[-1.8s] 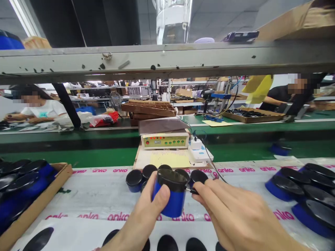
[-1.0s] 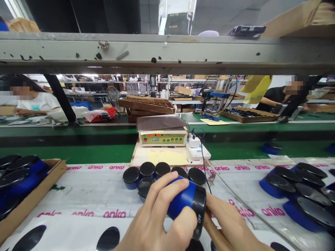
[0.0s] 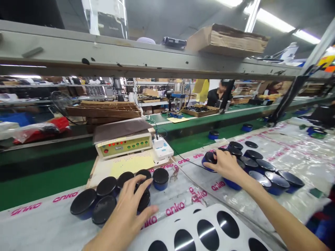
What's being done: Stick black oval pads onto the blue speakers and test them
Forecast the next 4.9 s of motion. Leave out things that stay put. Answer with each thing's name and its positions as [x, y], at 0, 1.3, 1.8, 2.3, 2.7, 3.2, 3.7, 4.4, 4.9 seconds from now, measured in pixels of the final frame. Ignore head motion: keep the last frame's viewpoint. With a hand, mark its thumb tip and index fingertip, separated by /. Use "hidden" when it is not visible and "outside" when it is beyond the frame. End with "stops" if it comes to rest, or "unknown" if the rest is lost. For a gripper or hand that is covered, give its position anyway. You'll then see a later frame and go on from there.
blue speaker with black top: [210, 161] [145, 225] [150, 221] [146, 213] [162, 194] [160, 195] stops
blue speaker with black top: [233, 182] [233, 182] [233, 182] [233, 182] [234, 178] [158, 213] [135, 226] [147, 227] [151, 226]
black test cable with plug: [214, 156] [168, 195] [171, 199] [217, 209] [231, 172] [214, 169] [159, 224] [163, 193] [164, 195]
left hand: [152, 199]/[154, 178] [156, 248]/[152, 208] [147, 237]/[156, 226] [152, 229]/[157, 196] [162, 201]/[166, 178] [161, 210]/[162, 186] [123, 210]/[138, 182] outside/[151, 231] [152, 249]/[152, 230]
right hand: [204, 162]/[210, 159] [168, 208]/[162, 221] [171, 217]/[168, 232] [223, 209]/[224, 226] [229, 174]/[239, 178] [203, 176]/[194, 188] [152, 230]/outside [158, 226]/[157, 228] [166, 229]/[166, 239]

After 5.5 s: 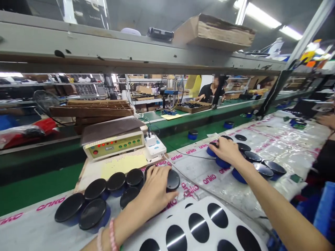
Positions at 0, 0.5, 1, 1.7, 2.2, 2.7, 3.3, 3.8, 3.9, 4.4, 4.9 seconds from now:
blue speaker with black top: [214, 149] [171, 174] [130, 195] [140, 199] [144, 204] [121, 171] [165, 161] [165, 163] stops
blue speaker with black top: hidden [183, 136] [183, 136] [183, 136] [183, 136] [183, 136] [182, 136] [154, 170] [139, 178] [86, 216] [102, 226]
black test cable with plug: [217, 145] [191, 158] [148, 195] [160, 182] [161, 184] [200, 176] [186, 132] [178, 148] [163, 166] [144, 196] [152, 182]
left hand: [177, 196]/[175, 174] [152, 152]/[174, 161] [122, 181]/[135, 171] [136, 216]/[136, 199] [133, 217]/[142, 212] [136, 180]/[132, 158] [171, 169]/[167, 158] [146, 152]/[164, 156] [132, 161]/[153, 164] [115, 213]/[113, 176] [128, 232]/[122, 229]
right hand: [210, 141]/[214, 143] [178, 178]/[175, 161] [149, 201]/[153, 209] [157, 194]/[155, 210] [160, 203]/[152, 216] [197, 183]/[196, 180] [181, 130]/[184, 129] [175, 148]/[177, 160] [172, 171]/[168, 180] [153, 199]/[156, 223] [150, 204]/[142, 218]

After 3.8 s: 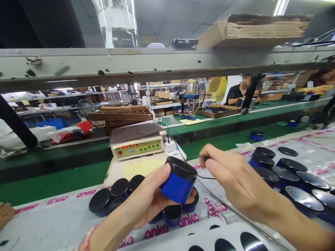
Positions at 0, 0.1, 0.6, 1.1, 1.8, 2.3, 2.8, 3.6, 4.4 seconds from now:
blue speaker with black top: [178, 181] [165, 185] [141, 201] [154, 215] [167, 226] [215, 196] [210, 197] stops
blue speaker with black top: [100, 202] [100, 202] [100, 202] [100, 202] [100, 202] [100, 202] [99, 201] [88, 204] [41, 217]
blue speaker with black top: [120, 188] [120, 188] [120, 188] [120, 188] [120, 188] [120, 188] [120, 188] hidden [111, 191]
black test cable with plug: [205, 160] [188, 177] [167, 207] [174, 193] [181, 204] [263, 161] [168, 171] [85, 199] [111, 182]
left hand: [169, 160]/[187, 166] [156, 167]/[176, 174] [143, 219]/[138, 180] [152, 241]/[148, 237] outside/[164, 201] [231, 227]/[212, 191] [98, 212]/[101, 182] [92, 215]/[87, 192] [47, 215]/[38, 201]
right hand: [202, 161]/[204, 173] [200, 185]/[193, 195] [178, 213]/[181, 241] [173, 217]/[165, 230] [182, 232]/[173, 237] [262, 161]/[257, 155] [150, 177]/[159, 176] [78, 213]/[86, 205] [105, 194]/[113, 185]

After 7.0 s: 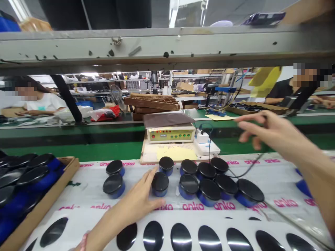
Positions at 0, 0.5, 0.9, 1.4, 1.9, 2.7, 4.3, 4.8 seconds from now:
blue speaker with black top: [160, 183] [171, 185] stops
blue speaker with black top: hidden [282, 144] [260, 150] [198, 168] [186, 183] [202, 194] [192, 178] [152, 176]
black test cable with plug: [262, 121] [295, 140] [280, 145] [235, 160] [208, 181] [221, 197] [217, 184] outside
left hand: [159, 194]/[158, 168] [172, 184]/[170, 166] unknown
right hand: [237, 125]/[241, 126] [282, 137]/[288, 135] unknown

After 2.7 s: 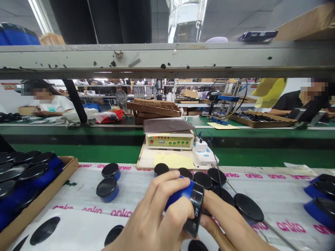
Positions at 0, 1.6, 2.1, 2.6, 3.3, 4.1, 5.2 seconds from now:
blue speaker with black top: [186, 204] [175, 186] [144, 181] [149, 182] stops
blue speaker with black top: hidden hidden hidden [276, 158] [179, 200] [181, 207] [123, 205]
black test cable with plug: [205, 209] [201, 195] outside [305, 158] [198, 202] [200, 211] hidden
left hand: [182, 209]/[190, 209] [194, 200]/[180, 164] [151, 185]/[144, 175] [160, 166]/[159, 157] [174, 178]/[181, 174] [187, 221]/[191, 214] [133, 213]/[132, 188]
right hand: [202, 210]/[201, 220] [197, 198]/[201, 214] outside [276, 156]/[284, 158] [204, 212]/[209, 230] [189, 208]/[176, 208] unknown

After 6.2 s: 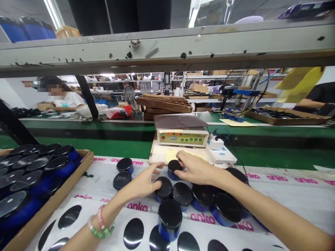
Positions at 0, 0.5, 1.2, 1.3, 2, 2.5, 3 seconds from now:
blue speaker with black top: [203, 197] [203, 197] [203, 197] [203, 197] [203, 197] [199, 196] [196, 180]
blue speaker with black top: [175, 169] [172, 167] [138, 169] stops
blue speaker with black top: hidden hidden [196, 175] [197, 173] [186, 178] [134, 194] [136, 201]
blue speaker with black top: [163, 188] [163, 191] [163, 191] [163, 191] [163, 191] [163, 191] [173, 172]
black test cable with plug: [180, 160] [181, 159] [194, 163] [196, 168] [199, 158] [196, 187] [191, 174]
left hand: [162, 185]/[168, 166] [179, 178]/[175, 155] [140, 174]/[141, 162] [139, 176]/[141, 163] [191, 193]/[189, 157] [135, 202]/[138, 182] [173, 182]/[181, 164]
right hand: [179, 176]/[180, 170] [174, 165]/[181, 164] [189, 172]/[194, 169] [193, 176]/[198, 173] [184, 167]/[196, 171] [202, 205]/[204, 199] [196, 186]/[195, 186]

